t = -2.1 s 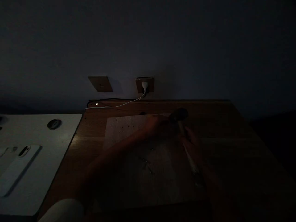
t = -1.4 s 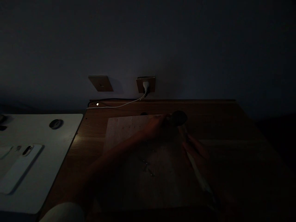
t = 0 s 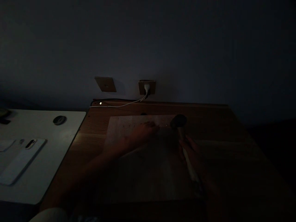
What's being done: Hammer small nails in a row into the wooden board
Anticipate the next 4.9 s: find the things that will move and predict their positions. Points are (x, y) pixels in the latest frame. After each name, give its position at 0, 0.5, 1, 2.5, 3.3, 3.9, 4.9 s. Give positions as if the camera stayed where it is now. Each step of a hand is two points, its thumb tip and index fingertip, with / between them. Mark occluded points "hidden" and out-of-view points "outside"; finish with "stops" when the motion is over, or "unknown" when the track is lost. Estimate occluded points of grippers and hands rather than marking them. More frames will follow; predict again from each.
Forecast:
rubber mallet with pale handle: (186, 152) (185, 153) (182, 153) (170, 142) (174, 144) (172, 144) (163, 144)
small metal nail: (159, 127) (160, 122) (161, 122) (159, 117) (160, 119) hidden hidden
left hand: (154, 133)/(156, 134) (157, 125)/(160, 125) (158, 125)/(160, 124) (158, 120)/(163, 112) (153, 132)/(157, 133) (152, 120)/(154, 120) (137, 138)/(137, 135)
right hand: (178, 139)/(180, 139) (177, 140)/(179, 138) (174, 140)/(176, 143) (164, 133)/(166, 138) (168, 133)/(169, 136) (166, 133)/(168, 138) (155, 135)/(157, 137)

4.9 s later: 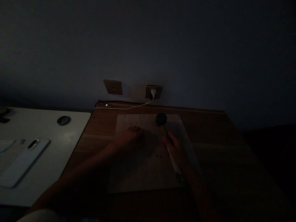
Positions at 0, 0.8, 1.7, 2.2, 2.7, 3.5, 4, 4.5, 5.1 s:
rubber mallet with pale handle: (169, 147) (174, 153) (166, 146) (164, 147) (165, 148) (165, 148) (164, 148) (165, 147) (159, 145)
left hand: (142, 141)/(142, 137) (148, 122)/(152, 122) (152, 124)/(153, 117) (145, 126)/(149, 122) (143, 158)/(144, 158) (144, 123)/(148, 123) (143, 122)/(148, 122) (145, 124)/(149, 124) (144, 123)/(148, 117)
right hand: (162, 137)/(162, 140) (168, 141)/(169, 146) (159, 136)/(161, 140) (157, 136)/(159, 140) (158, 137)/(159, 139) (159, 137)/(159, 141) (158, 137)/(159, 141) (158, 137)/(159, 141) (152, 135)/(154, 139)

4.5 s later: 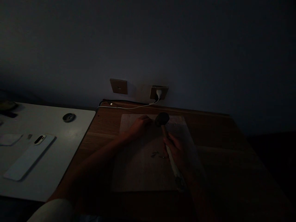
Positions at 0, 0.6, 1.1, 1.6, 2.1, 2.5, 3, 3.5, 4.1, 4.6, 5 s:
rubber mallet with pale handle: (169, 149) (163, 146) (164, 147) (168, 149) (166, 148) (163, 147) (161, 146) (158, 146) (173, 146) (174, 152) (169, 149)
small metal nail: hidden hidden hidden (149, 125) (146, 121) (146, 121) (146, 120) (144, 120) (145, 123) stops
left hand: (149, 124)/(153, 124) (148, 124)/(152, 117) (153, 154)/(156, 153) (146, 132)/(149, 131) (142, 125)/(145, 125) (142, 124)/(145, 125) (143, 124)/(147, 121) (143, 125)/(146, 116) (158, 161)/(162, 159) (165, 168)/(165, 163) (141, 129)/(145, 128)
right hand: (163, 138)/(163, 142) (156, 136)/(157, 140) (158, 137)/(158, 140) (161, 137)/(163, 141) (159, 137)/(160, 143) (157, 136)/(158, 141) (154, 135)/(155, 139) (151, 136)/(152, 140) (165, 135)/(166, 139) (166, 139)/(167, 144) (162, 137)/(163, 141)

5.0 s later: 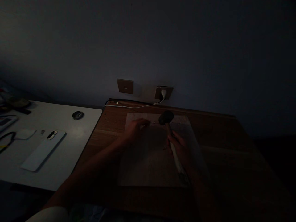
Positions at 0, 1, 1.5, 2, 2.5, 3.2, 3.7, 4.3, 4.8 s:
rubber mallet with pale handle: (173, 147) (161, 140) (158, 140) (157, 140) (160, 140) (177, 149) (159, 145) (152, 142) (153, 144)
small metal nail: (149, 123) (146, 120) (146, 118) (144, 118) (145, 119) (145, 122) stops
left hand: (146, 127)/(150, 127) (143, 123)/(146, 121) (143, 123)/(147, 117) (143, 123)/(145, 114) (142, 123)/(145, 115) (166, 153)/(166, 153) (138, 123)/(141, 122) (137, 123)/(139, 113) (137, 123)/(139, 113)
right hand: (166, 135)/(167, 140) (155, 131)/(156, 136) (153, 131)/(154, 136) (151, 132)/(151, 136) (153, 133)/(153, 136) (171, 137)/(172, 141) (153, 136)/(153, 141) (145, 133)/(147, 138) (148, 135)/(148, 137)

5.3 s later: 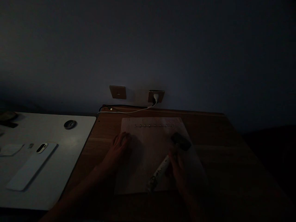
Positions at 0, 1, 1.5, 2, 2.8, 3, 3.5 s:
rubber mallet with pale handle: (168, 158) (163, 151) stops
pale wooden board: (156, 154) (225, 152) (227, 152) (174, 148) (158, 148) stops
left hand: (128, 147)/(132, 138) (185, 164)/(188, 151) (186, 174)/(194, 165) (133, 161)/(144, 153) (138, 122)/(142, 122) (141, 122)/(142, 124) (143, 122)/(144, 123)

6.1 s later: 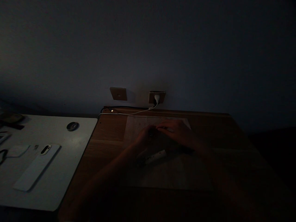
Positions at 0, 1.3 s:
pale wooden board: (161, 151) (145, 152)
left hand: (156, 126)/(160, 130) (113, 154)/(111, 147)
right hand: (159, 129)/(154, 130) (187, 164)/(183, 160)

